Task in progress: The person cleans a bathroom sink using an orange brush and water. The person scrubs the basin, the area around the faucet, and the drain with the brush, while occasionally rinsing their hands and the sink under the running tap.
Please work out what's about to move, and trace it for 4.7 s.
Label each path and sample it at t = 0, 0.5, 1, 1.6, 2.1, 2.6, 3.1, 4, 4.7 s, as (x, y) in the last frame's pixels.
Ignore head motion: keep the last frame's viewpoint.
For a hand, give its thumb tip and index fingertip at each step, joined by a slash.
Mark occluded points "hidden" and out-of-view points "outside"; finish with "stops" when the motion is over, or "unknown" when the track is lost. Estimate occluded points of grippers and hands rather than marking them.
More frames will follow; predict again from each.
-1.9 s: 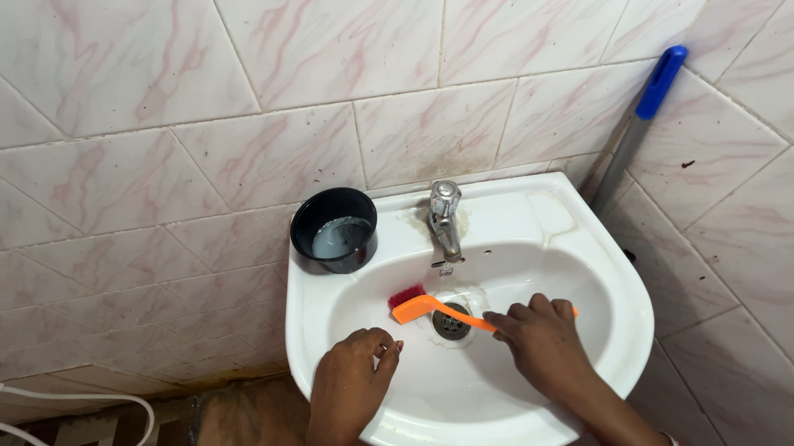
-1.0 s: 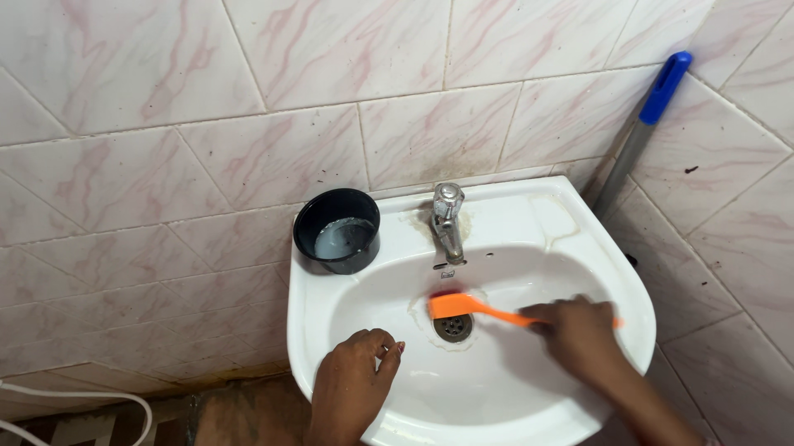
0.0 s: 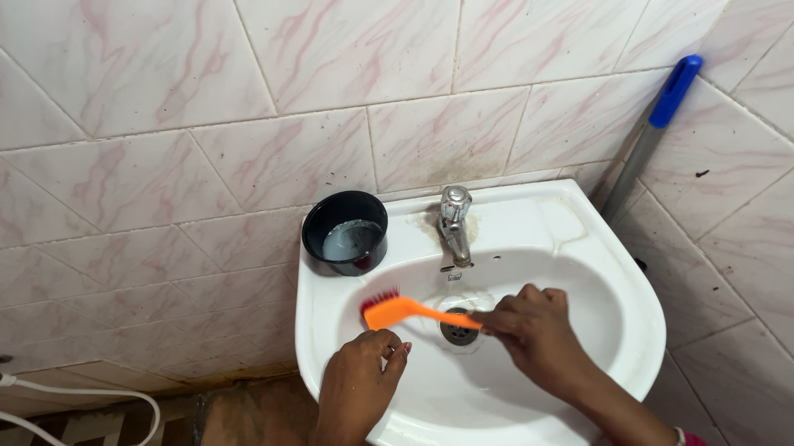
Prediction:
orange scrub brush with red bristles: (452, 318) (541, 308) (558, 301) (512, 330) (516, 319) (510, 328) (504, 352) (571, 320) (528, 336)
right hand: (493, 332)/(474, 316) (568, 313)/(556, 307) (588, 307)/(581, 301) (538, 336)/(536, 328) (536, 318)/(532, 318) (531, 332)/(528, 325) (523, 348)/(517, 339) (589, 336)/(585, 325) (541, 353)/(534, 337)

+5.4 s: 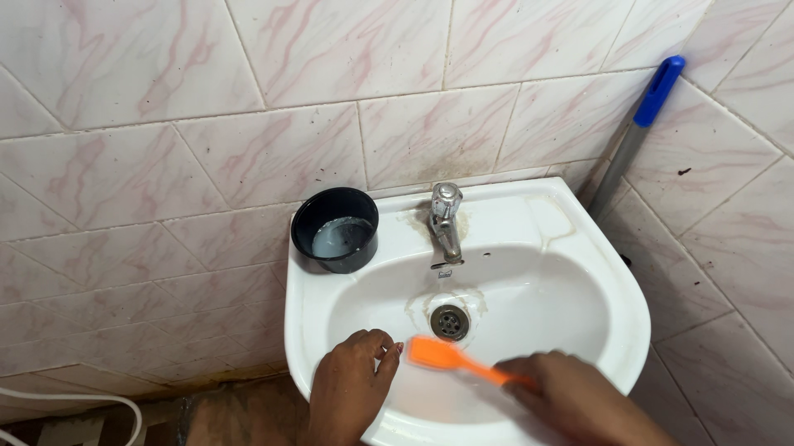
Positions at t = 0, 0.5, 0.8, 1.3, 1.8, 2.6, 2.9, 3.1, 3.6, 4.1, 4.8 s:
orange scrub brush with red bristles: (489, 373) (525, 354) (537, 354) (537, 367) (575, 362) (635, 336) (649, 301) (617, 339) (608, 291) (523, 306) (495, 354)
left hand: (396, 349)/(388, 351) (397, 348)/(390, 351) (397, 347)/(389, 353) (397, 349)/(389, 352) (399, 350)/(392, 353) (400, 351)/(391, 354) (399, 350)/(389, 354) (399, 350)/(389, 353) (398, 349)/(389, 353) (396, 350)/(387, 354) (325, 325)/(344, 319)
right hand: (513, 386)/(504, 374) (551, 379)/(533, 354) (564, 369)/(543, 348) (575, 378)/(555, 354) (620, 377)/(585, 353) (674, 349)/(635, 332) (685, 311)/(656, 302) (647, 347)/(617, 336) (667, 296)/(619, 287) (566, 320)/(531, 303) (530, 358)/(499, 348)

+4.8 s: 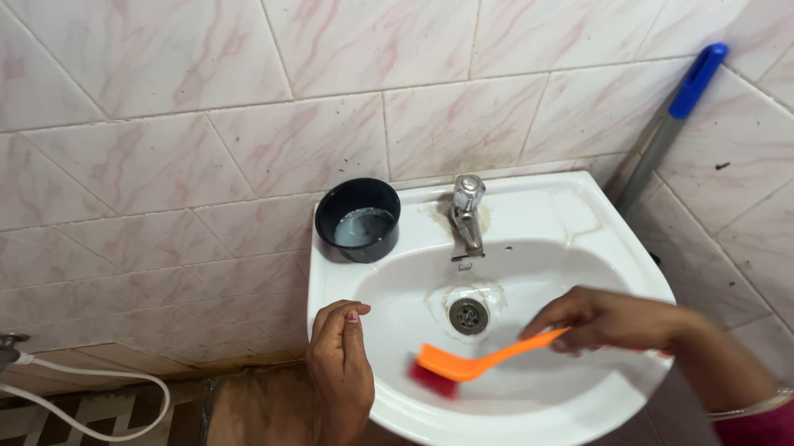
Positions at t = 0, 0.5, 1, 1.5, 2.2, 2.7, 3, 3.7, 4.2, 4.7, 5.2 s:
orange scrub brush with red bristles: (516, 348) (388, 212) (445, 186) (591, 341) (644, 329) (526, 340) (553, 330) (530, 313) (501, 354) (525, 282) (553, 275)
left hand: (348, 314)/(365, 309) (341, 312)/(361, 307) (332, 316)/(353, 311) (331, 318)/(353, 316) (336, 318)/(356, 317) (335, 316)/(354, 317) (337, 317)/(358, 319) (342, 316)/(362, 317) (343, 316)/(361, 319) stops
right hand: (553, 353)/(520, 342) (403, 214)/(394, 204) (469, 197)/(457, 179) (626, 333)/(596, 332) (682, 327)/(646, 324) (558, 343)/(533, 335) (571, 338)/(556, 324) (539, 329)/(532, 311) (535, 362)/(504, 347) (551, 302)/(532, 283) (590, 294)/(566, 277)

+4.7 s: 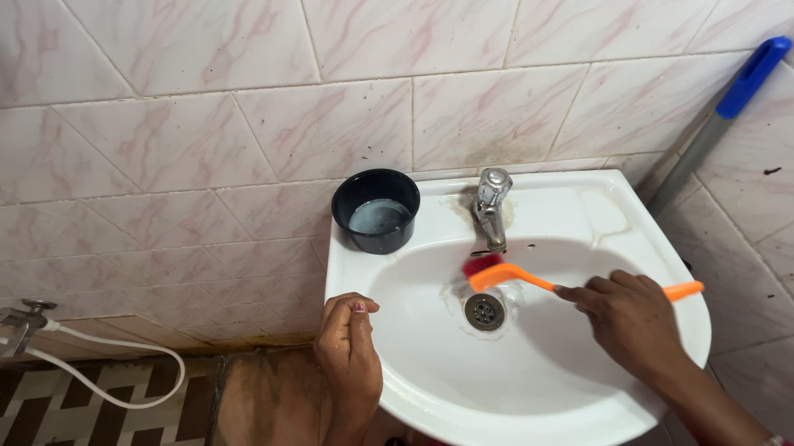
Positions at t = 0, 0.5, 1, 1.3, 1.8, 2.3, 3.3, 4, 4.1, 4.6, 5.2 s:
orange scrub brush with red bristles: (546, 285) (576, 281) (568, 280) (594, 345) (628, 311) (622, 353) (665, 321) (474, 212) (473, 203) (575, 200) (668, 310)
black plastic bowl: (376, 211) (376, 211) (376, 211) (376, 211) (376, 211) (376, 211) (376, 211) (425, 199) (429, 200) (395, 201) (369, 219)
left hand: (359, 308)/(376, 310) (364, 305)/(382, 308) (395, 309)/(396, 314) (397, 307)/(400, 312) (398, 310)/(399, 313) (399, 309)/(399, 312) (377, 286)/(373, 280) (392, 187)/(389, 164) (400, 184)/(399, 163) (358, 195)/(343, 173) (403, 265)/(396, 230)
right hand: (572, 308)/(554, 287) (616, 303)/(590, 283) (609, 304)/(584, 279) (615, 357)/(599, 341) (636, 326)/(621, 311) (650, 359)/(632, 342) (689, 325)/(670, 310) (499, 222)/(483, 210) (501, 222)/(486, 206) (612, 209)/(595, 192) (686, 313)/(671, 299)

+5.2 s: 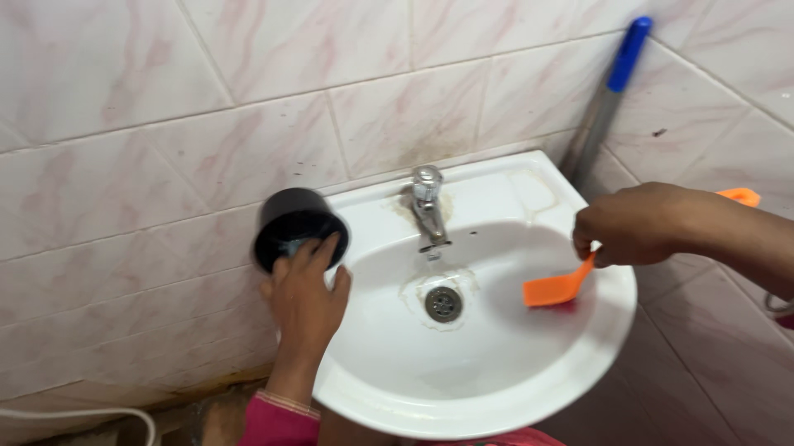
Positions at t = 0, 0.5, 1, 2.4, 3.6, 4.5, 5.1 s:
orange scrub brush with red bristles: (587, 265) (572, 282) (531, 304) (493, 342) (359, 263) (349, 286) (387, 204)
black plastic bowl: (299, 233) (315, 209) (342, 198) (478, 170) (494, 167) stops
left hand: (346, 272)/(334, 240) (338, 263)/(332, 235) (310, 228)/(319, 229) (462, 201)/(456, 196) (316, 305)/(297, 277) (265, 318)/(248, 295) (269, 318)/(258, 296)
right hand: (600, 264)/(588, 255) (588, 286)/(573, 276) (546, 312)/(531, 299) (508, 352)/(496, 338) (373, 272)/(360, 265) (365, 296)/(347, 280) (409, 213)/(392, 203)

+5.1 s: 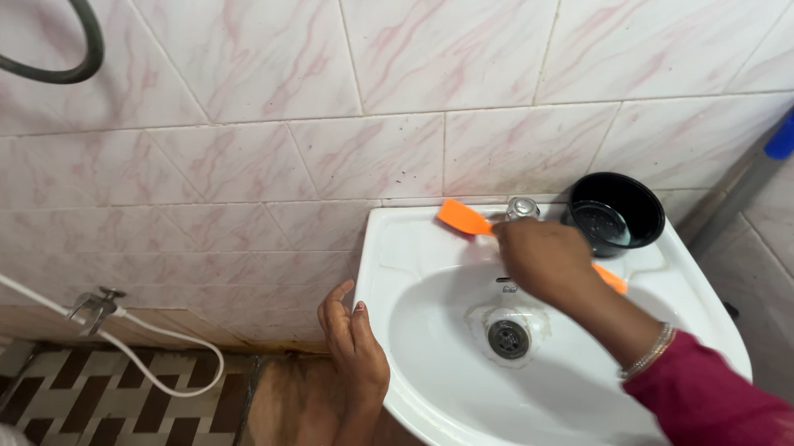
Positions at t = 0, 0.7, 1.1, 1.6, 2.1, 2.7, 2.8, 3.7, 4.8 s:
orange scrub brush with red bristles: (489, 229) (426, 285) (506, 423) outside (559, 438) (523, 423) (488, 406) (539, 440) outside
left hand: (358, 308)/(352, 285) (363, 292)/(355, 277) (404, 289)/(408, 282) (430, 307)/(402, 271) (410, 293)/(395, 276) (413, 292)/(398, 278) (413, 293)/(400, 278) stops
right hand: (509, 244)/(493, 230) (441, 299)/(432, 277) (528, 445)/(502, 415) outside/(570, 436) outside/(551, 429) (550, 442)/(531, 411) (513, 432)/(492, 400) outside/(540, 431) outside/(550, 432)

